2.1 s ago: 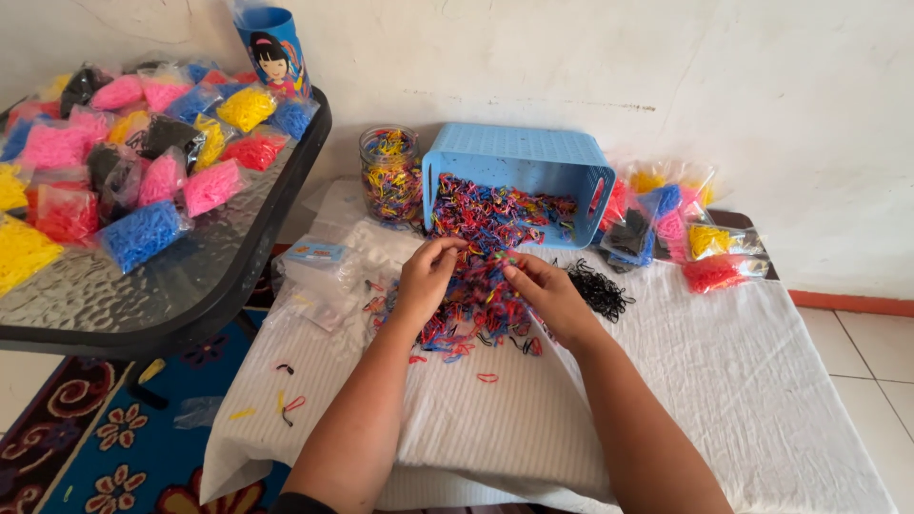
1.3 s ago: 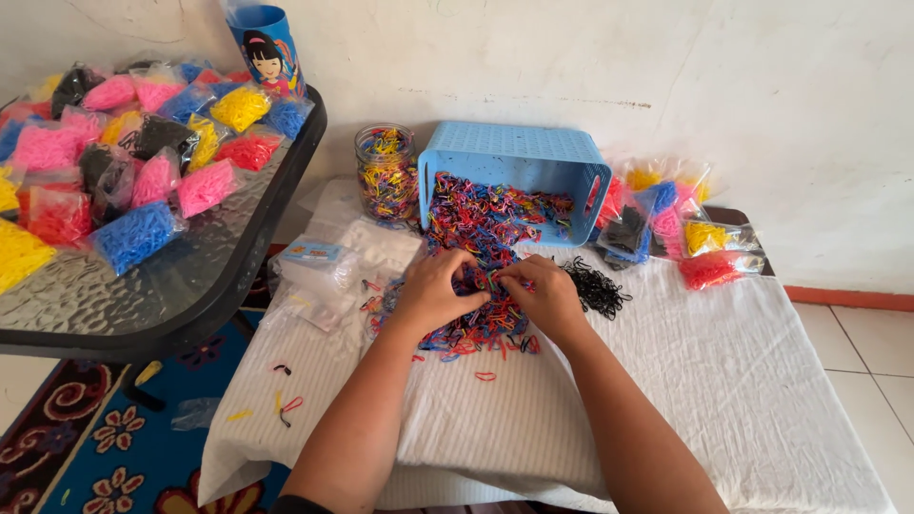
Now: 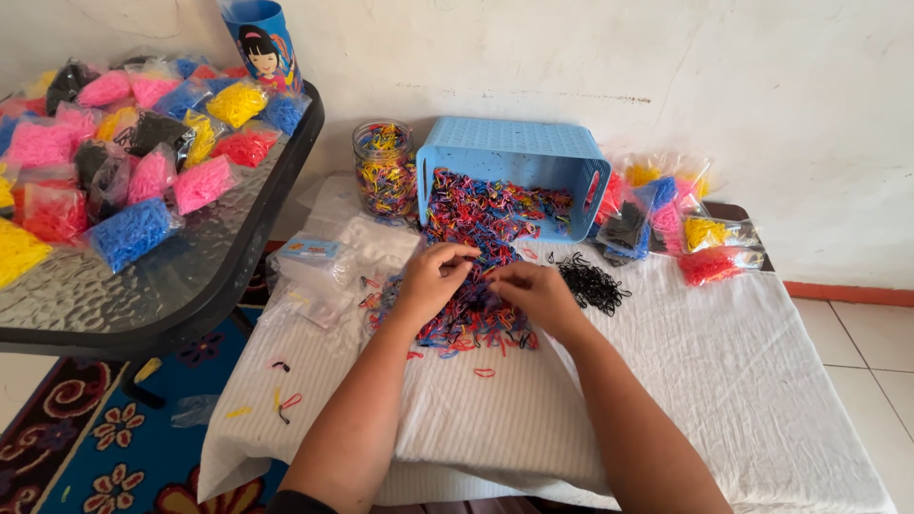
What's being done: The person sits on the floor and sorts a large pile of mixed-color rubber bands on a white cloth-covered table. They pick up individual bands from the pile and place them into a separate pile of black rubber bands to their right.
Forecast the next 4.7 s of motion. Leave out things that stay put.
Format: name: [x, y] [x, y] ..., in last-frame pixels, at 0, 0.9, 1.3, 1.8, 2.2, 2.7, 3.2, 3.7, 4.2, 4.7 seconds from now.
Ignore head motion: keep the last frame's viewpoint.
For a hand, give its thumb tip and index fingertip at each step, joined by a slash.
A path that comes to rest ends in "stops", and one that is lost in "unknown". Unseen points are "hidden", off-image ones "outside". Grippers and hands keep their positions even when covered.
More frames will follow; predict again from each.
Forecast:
small bunch of black rubber bands: hidden hidden hidden hidden [450, 267] [465, 296] [454, 276] [454, 281] [454, 274] [479, 267]
left hand: [466, 262]/[478, 249] [484, 276]/[485, 268] [482, 275]/[485, 248] [484, 272]/[482, 263] [473, 265]/[476, 256] [480, 310]/[480, 296] [462, 280]/[473, 272] [473, 286]/[471, 283] [481, 280]/[482, 274] [476, 277]/[480, 255]
right hand: [492, 287]/[489, 282] [498, 280]/[495, 262] [498, 277]/[497, 264] [485, 288]/[484, 266] [496, 277]/[491, 260] [507, 276]/[496, 270] [506, 287]/[500, 279] [502, 282]/[495, 276] [484, 288]/[482, 273] [488, 275]/[487, 267]

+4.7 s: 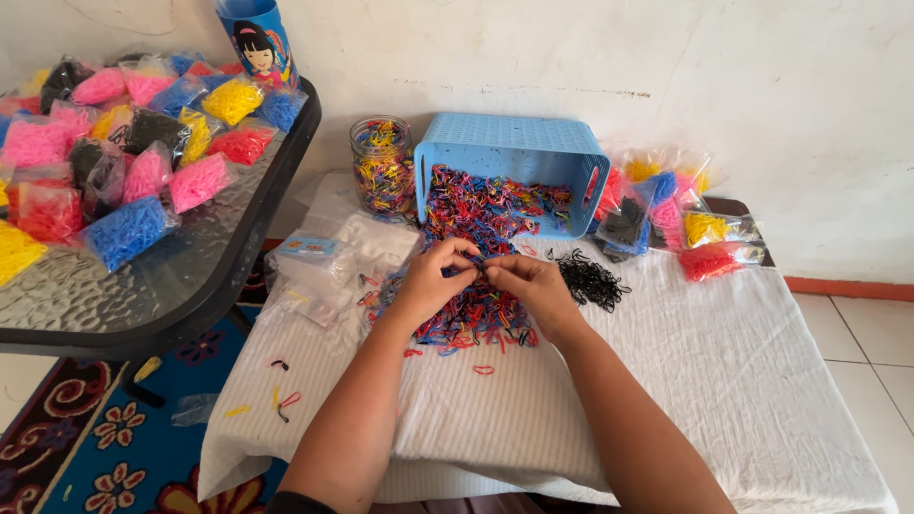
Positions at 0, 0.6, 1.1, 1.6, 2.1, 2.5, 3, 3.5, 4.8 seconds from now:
small bunch of black rubber bands: [478, 264] [497, 271] [583, 258] hidden hidden hidden hidden hidden hidden
left hand: [475, 274]/[479, 252] [495, 283]/[485, 258] [488, 272]/[493, 260] [471, 260]/[477, 256] [407, 251]/[401, 232] [408, 251]/[406, 246] [370, 213]/[358, 188] [334, 301]/[311, 262] [421, 230]/[427, 221]
right hand: [488, 273]/[486, 264] [498, 269]/[496, 266] [588, 260]/[585, 253] [555, 261]/[561, 257] stops

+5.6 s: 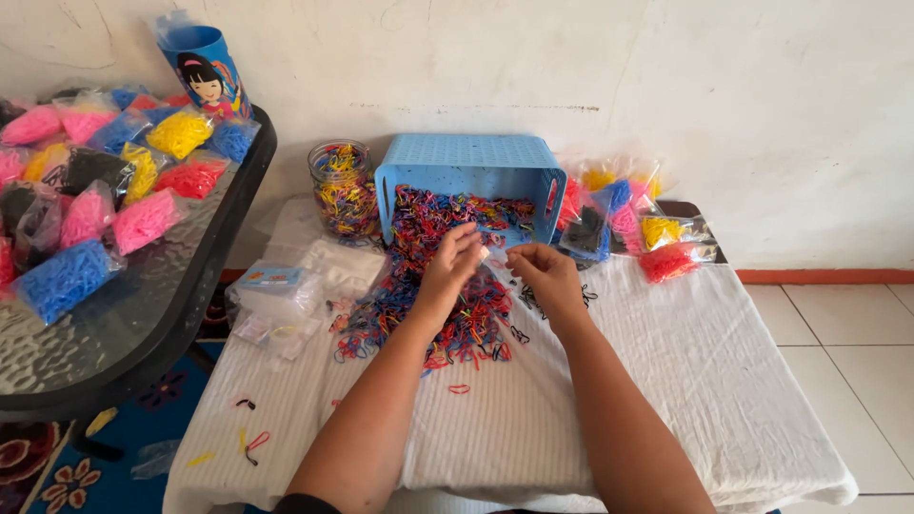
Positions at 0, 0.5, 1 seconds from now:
left hand: [484, 242]/[475, 227] [498, 269]/[485, 231] [505, 274]/[510, 244]
right hand: [510, 260]/[508, 255] [504, 261]/[509, 263] [522, 243]/[513, 267]

